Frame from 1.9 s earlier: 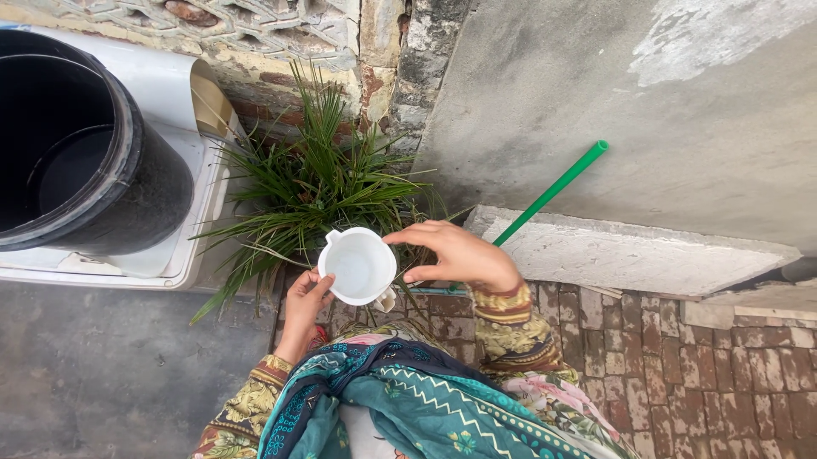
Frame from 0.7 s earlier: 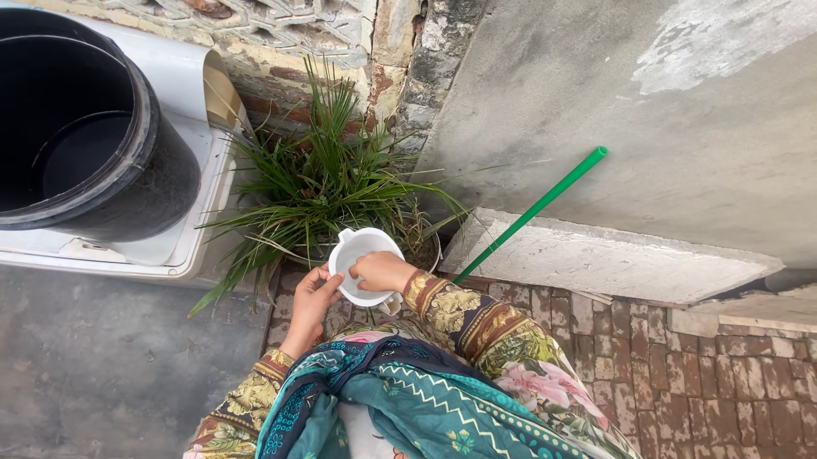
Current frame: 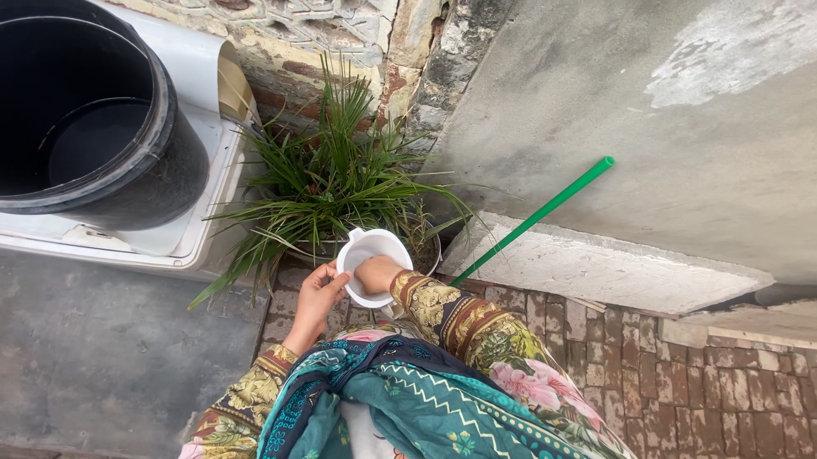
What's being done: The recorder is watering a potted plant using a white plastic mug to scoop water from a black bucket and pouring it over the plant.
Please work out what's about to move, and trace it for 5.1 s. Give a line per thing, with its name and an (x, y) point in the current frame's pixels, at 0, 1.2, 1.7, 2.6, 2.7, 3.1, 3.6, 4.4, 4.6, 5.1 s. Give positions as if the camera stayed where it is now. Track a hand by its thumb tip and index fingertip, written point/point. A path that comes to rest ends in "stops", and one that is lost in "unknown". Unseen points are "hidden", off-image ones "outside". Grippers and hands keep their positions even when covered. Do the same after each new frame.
white plastic mug: (373, 268) (341, 270) (325, 273) (320, 290) (318, 288) (316, 289) (319, 300) (282, 317) (266, 305) (317, 283)
left hand: (346, 273)/(338, 284) (314, 280)/(306, 291) (296, 282)/(289, 292) (298, 301)/(291, 307) (296, 300)/(288, 307) (294, 300)/(287, 306) (290, 313)/(284, 322) (248, 339)/(243, 352) (229, 328)/(225, 341) (278, 297)/(269, 310)
right hand: (366, 291)/(367, 285) (374, 195)/(372, 184) (354, 178)/(367, 158) (351, 155)/(380, 129) (353, 150)/(379, 131) (352, 151)/(359, 151) (386, 127)/(387, 125) (360, 254)/(364, 231) (341, 243)/(340, 223) (352, 291)/(350, 282)

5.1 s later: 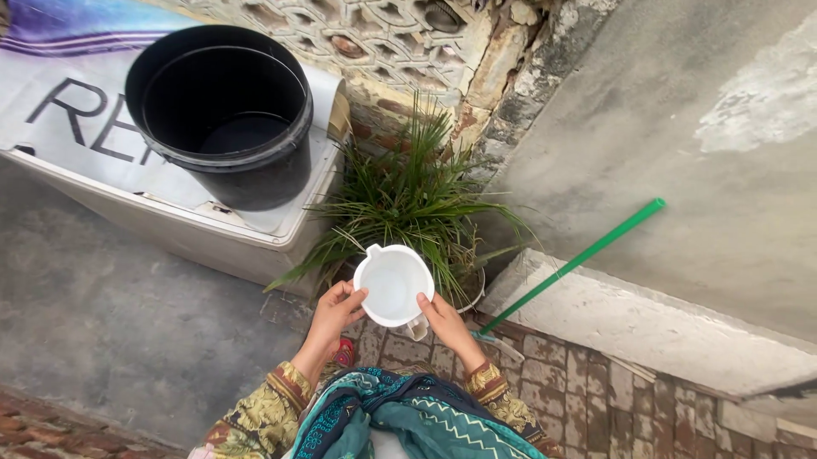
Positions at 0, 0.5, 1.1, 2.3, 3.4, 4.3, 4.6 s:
white plastic mug: (393, 286) (411, 289) (435, 296) (462, 301) (492, 318) (496, 354) (496, 342)
left hand: (363, 291)/(354, 300) (382, 294)/(373, 302) (437, 312)/(435, 300) (459, 294)/(459, 292) (409, 205)/(411, 197) (399, 220)/(393, 215) (401, 211)/(397, 207)
right hand: (421, 296)/(417, 291) (429, 304)/(427, 293) (455, 317)/(464, 300) (473, 320)/(473, 313) (501, 341)/(510, 332) (503, 380)/(513, 371) (504, 366)/(515, 356)

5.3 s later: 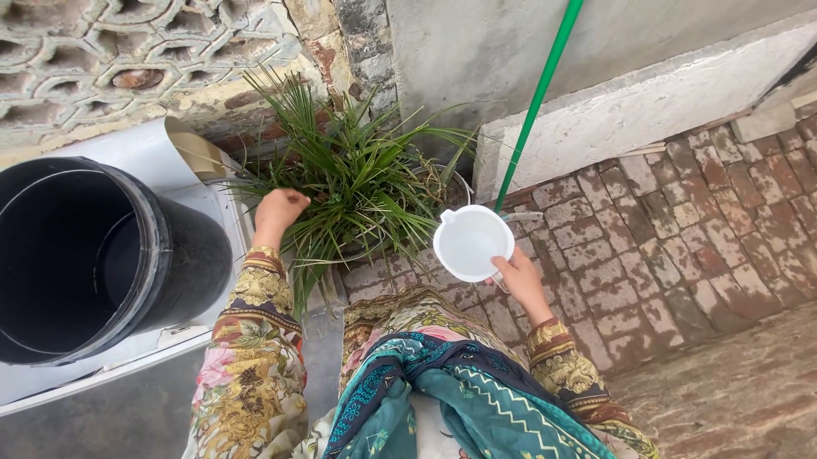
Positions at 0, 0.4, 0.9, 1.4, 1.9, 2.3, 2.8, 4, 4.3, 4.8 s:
white plastic mug: (474, 244) (479, 245) (483, 244) (479, 239) (478, 234) (485, 243) (501, 255) stops
left hand: (308, 196)/(302, 196) (326, 222)/(315, 222) (313, 230)/(301, 218) (273, 212)/(268, 206) (251, 175)/(249, 173) (286, 184)/(275, 176) (286, 181)/(272, 169) (278, 190)/(270, 189) (277, 191)/(268, 192) (287, 184)/(276, 183)
right hand: (495, 259)/(496, 243) (500, 259)/(502, 242) (505, 258)/(504, 242) (501, 254)/(503, 234) (500, 248)/(499, 227) (507, 259)/(509, 239) (523, 276)/(526, 260) (526, 277)/(533, 256) (524, 278)/(531, 255) (519, 276)/(521, 258)

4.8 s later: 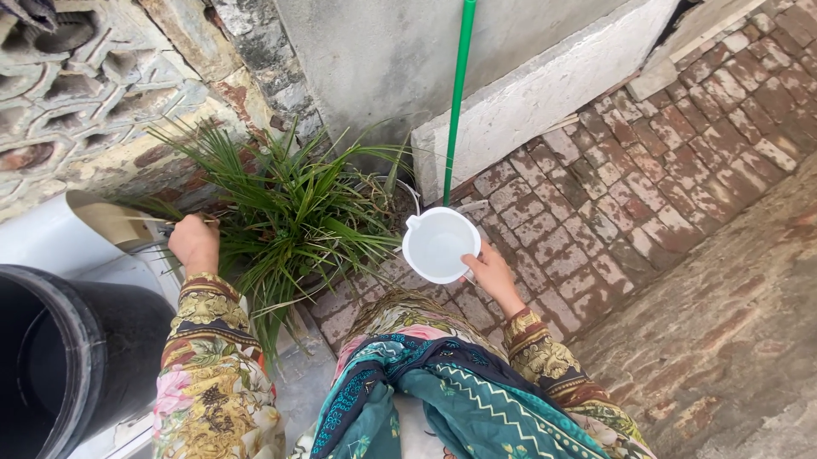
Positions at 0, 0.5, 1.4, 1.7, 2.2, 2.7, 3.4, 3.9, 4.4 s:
white plastic mug: (442, 245) (424, 237) (412, 234) (414, 238) (426, 238) (427, 241) (438, 248) stops
left hand: (218, 221)/(206, 223) (196, 209)/(193, 208) (249, 212)/(244, 211) (269, 207)/(258, 206) (269, 200)/(257, 206) (294, 201)/(283, 197) (294, 199)/(285, 202) (279, 192)/(263, 198) (270, 177)/(262, 180)
right hand: (464, 257)/(463, 240) (447, 247)/(445, 228) (437, 243)/(434, 224) (437, 246)/(437, 225) (448, 248)/(447, 225) (450, 252)/(452, 230) (460, 260)/(461, 238) (465, 260)/(465, 241) (468, 259)/(467, 240)

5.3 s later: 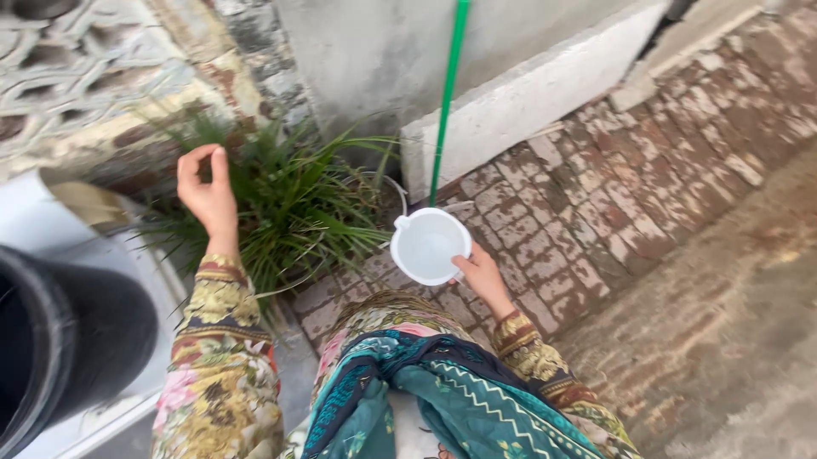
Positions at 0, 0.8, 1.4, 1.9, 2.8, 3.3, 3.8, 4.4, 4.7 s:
white plastic mug: (430, 246) (426, 244) (421, 242) (413, 238) (413, 244) (404, 246) (375, 242) (412, 241) (419, 241)
left hand: (219, 152)/(215, 152) (241, 180)/(241, 180) (150, 172)/(153, 171) (194, 216)/(194, 213) (256, 252)/(247, 238) (244, 245)/(243, 241) (223, 274)/(222, 270) (217, 236)/(221, 232) (250, 251)/(249, 245)
right hand: (453, 259)/(451, 240) (449, 255)/(447, 237) (443, 253)/(442, 234) (436, 248)/(434, 230) (435, 252)/(431, 231) (425, 252)/(419, 239) (400, 244)/(394, 236) (434, 249)/(428, 234) (442, 248)/(436, 234)

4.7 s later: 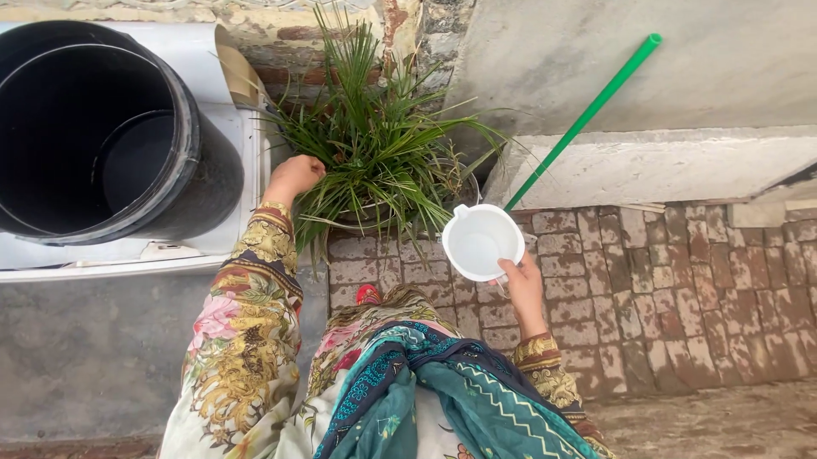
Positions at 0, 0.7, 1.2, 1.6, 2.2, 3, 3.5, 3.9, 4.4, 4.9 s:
white plastic mug: (483, 242) (482, 241) (466, 234) (463, 233) (479, 246) (487, 254) (480, 247) stops
left hand: (321, 174)/(321, 167) (311, 184)/(309, 186) (273, 164)/(266, 164) (307, 188)/(303, 184) (352, 221)/(351, 216) (341, 196)/(342, 199) (335, 205)/(334, 211) (327, 223)/(320, 228) (309, 233)/(302, 233) (346, 232)/(347, 230)
right hand: (502, 260)/(501, 244) (502, 257)/(500, 243) (486, 250)/(483, 237) (485, 248)/(482, 233) (498, 262)/(497, 247) (506, 271)/(505, 255) (500, 264)/(498, 249) stops

